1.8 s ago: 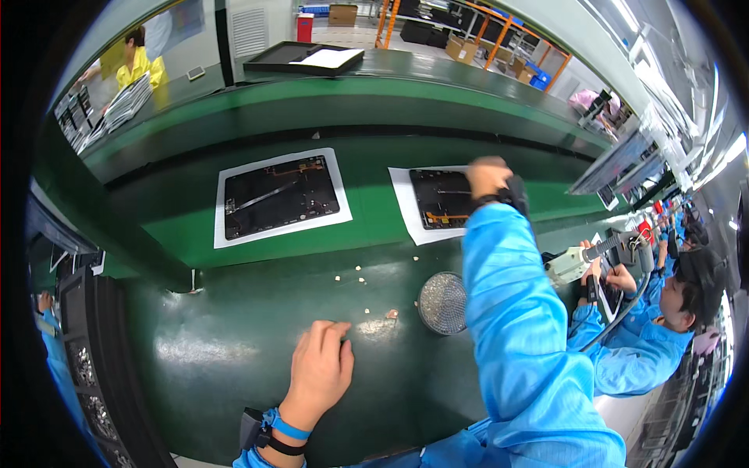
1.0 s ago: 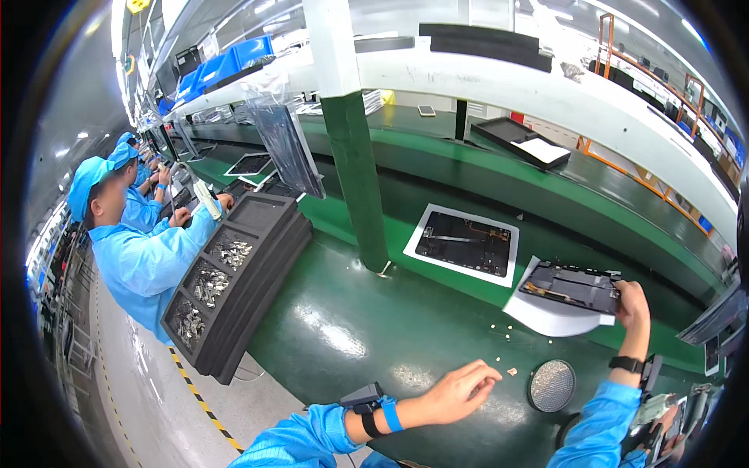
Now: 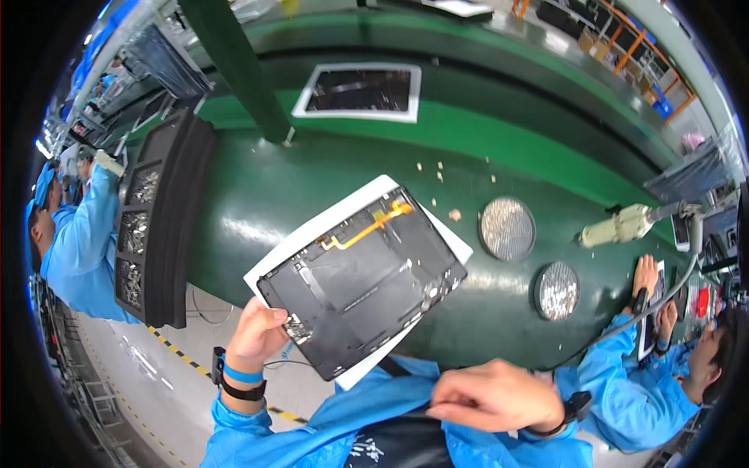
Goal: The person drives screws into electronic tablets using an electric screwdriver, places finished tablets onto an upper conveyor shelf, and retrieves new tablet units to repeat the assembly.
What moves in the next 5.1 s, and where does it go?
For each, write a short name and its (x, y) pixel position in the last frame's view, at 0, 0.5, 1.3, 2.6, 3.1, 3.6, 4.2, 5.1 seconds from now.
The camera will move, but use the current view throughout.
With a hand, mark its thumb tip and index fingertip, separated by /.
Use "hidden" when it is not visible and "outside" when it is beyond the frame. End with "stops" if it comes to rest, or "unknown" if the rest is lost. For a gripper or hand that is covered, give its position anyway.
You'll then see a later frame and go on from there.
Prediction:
black tablet chassis with white backing sheet: (360, 281) (362, 327) (367, 301) (458, 308) stops
small round grey screw tray: (557, 291) (557, 291) (557, 291) (562, 289) (563, 289) (563, 289) (557, 293) (559, 311)
left hand: (280, 316)/(299, 277) (294, 316)/(306, 298) (288, 288)/(284, 274) (411, 231)/(416, 201) (411, 233)/(420, 209) stops
right hand: (438, 410)/(441, 399) (436, 314)/(451, 314) (436, 290)/(448, 289) (531, 306)/(589, 286) (534, 323)/(587, 283) (529, 322)/(591, 293) (521, 323)/(579, 285) (519, 333)/(580, 303)

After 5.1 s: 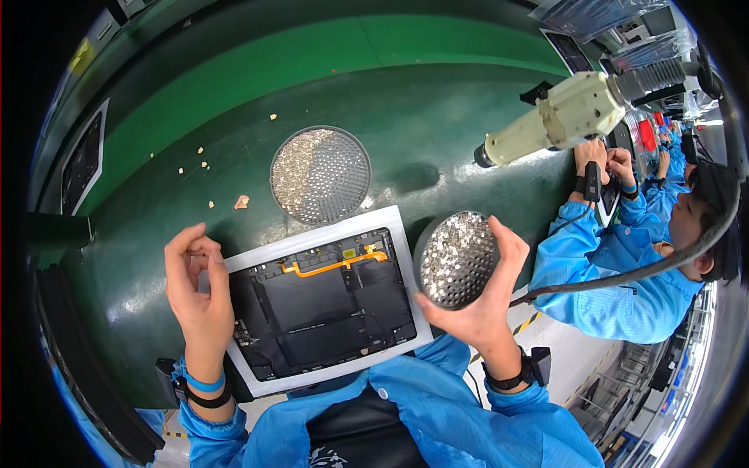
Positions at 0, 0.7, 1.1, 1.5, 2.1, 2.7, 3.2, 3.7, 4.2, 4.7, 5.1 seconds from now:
small round grey screw tray: (458, 260) (442, 272) (438, 275) (432, 278) (425, 289) (449, 248) (440, 213) stops
cream electric screwdriver: (557, 118) (557, 118) (557, 118) (557, 118) (557, 118) (557, 118) (557, 118) (578, 204) (543, 254) (534, 246) (528, 239)
left hand: (213, 254)/(202, 225) (212, 254)/(203, 228) (217, 253)/(208, 229) (217, 254)/(210, 231) (220, 255)/(216, 234) (228, 260)/(227, 243) (288, 278)/(294, 257) (292, 281)/(300, 257) (274, 284)/(285, 256) stops
right hand: (421, 294)/(493, 222) (413, 302)/(480, 242) (407, 309)/(473, 251) (402, 313)/(468, 255) (393, 328)/(461, 267) (425, 288)/(483, 225) (458, 187)/(532, 132) (541, 180)/(575, 150) (518, 320)/(548, 202) (474, 279)/(537, 185) (480, 283)/(521, 180)

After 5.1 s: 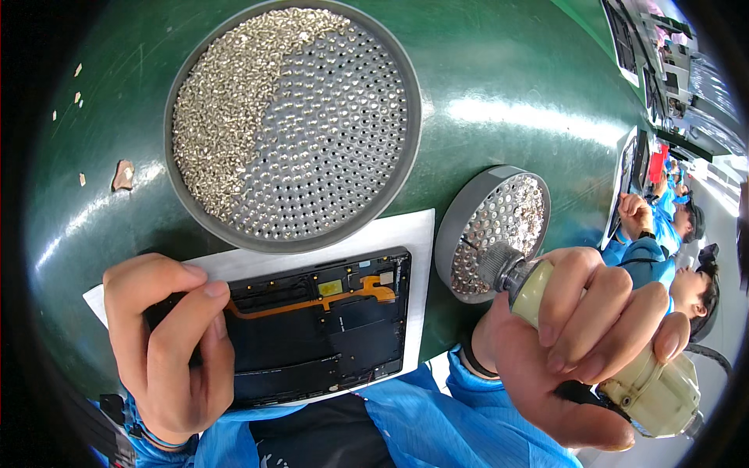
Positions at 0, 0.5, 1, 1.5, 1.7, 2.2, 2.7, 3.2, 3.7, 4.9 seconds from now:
cream electric screwdriver: (609, 345) (593, 399) (547, 396) (579, 413) (582, 431) outside outside (605, 459) (591, 317) (601, 438)
left hand: (198, 312)/(213, 287) (211, 311)/(223, 285) (218, 317)/(230, 294) (236, 306)/(238, 280) (279, 287)/(269, 259) (271, 250)/(265, 225) (162, 316)/(143, 322) (213, 323)/(205, 308) (231, 295)/(227, 285) (194, 307)/(187, 294)

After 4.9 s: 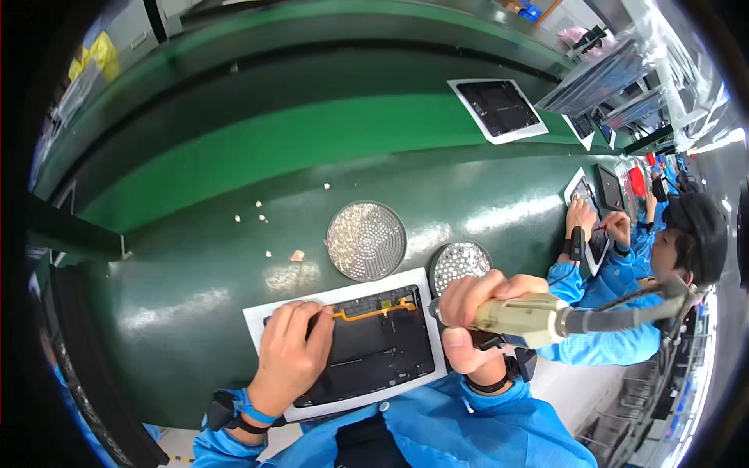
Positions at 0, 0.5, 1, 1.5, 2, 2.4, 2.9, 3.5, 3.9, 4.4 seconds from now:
cream electric screwdriver: (513, 317) (483, 302) (467, 288) (460, 291) (440, 344) (428, 345) (423, 335) (411, 334) (406, 337) (469, 293)
left hand: (325, 327)/(329, 311) (330, 337)/(328, 322) (331, 341)/(336, 319) (331, 344)/(336, 322) (336, 349)/(336, 324) (338, 347)/(336, 323) (341, 345)/(338, 325) (339, 339)/(334, 325) (337, 350)/(336, 323) (331, 348)/(336, 325)
right hand: (436, 332)/(506, 293) (421, 345)/(463, 257) (390, 320)/(423, 247) (378, 310)/(412, 249) (366, 388)/(367, 291) (354, 386)/(357, 297) (342, 382)/(345, 295) (308, 372)/(320, 282) (341, 367)/(335, 305) (400, 342)/(423, 249)

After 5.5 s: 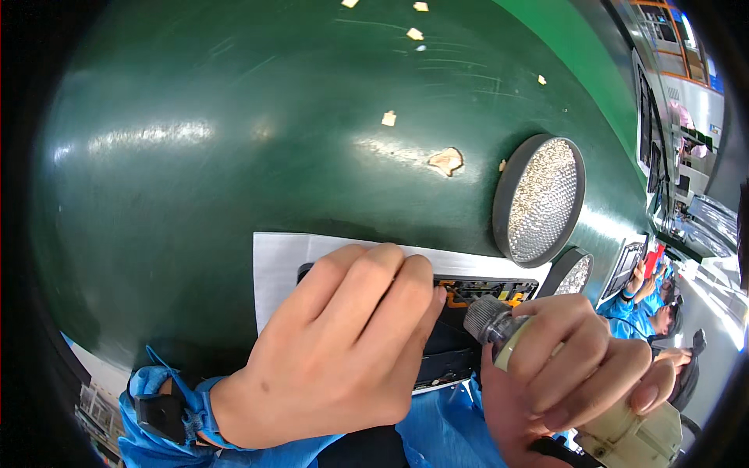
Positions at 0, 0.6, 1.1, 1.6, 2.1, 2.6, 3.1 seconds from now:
black tablet chassis with white backing sheet: (431, 331) (431, 331) (431, 331) (431, 331) (401, 336) hidden hidden
cream electric screwdriver: (588, 395) (582, 392) (609, 397) (689, 314) stops
left hand: (417, 318)/(425, 296) (414, 317)/(413, 291) (383, 320)/(419, 288) (294, 336)/(246, 277) (247, 318)/(238, 281) (247, 141)/outside (328, 210)/(359, 169)
right hand: outside/(650, 387) outside/(636, 390) outside/(646, 369) (540, 360)/(596, 338) (483, 330)/(492, 323) outside (609, 28)/(616, 35)

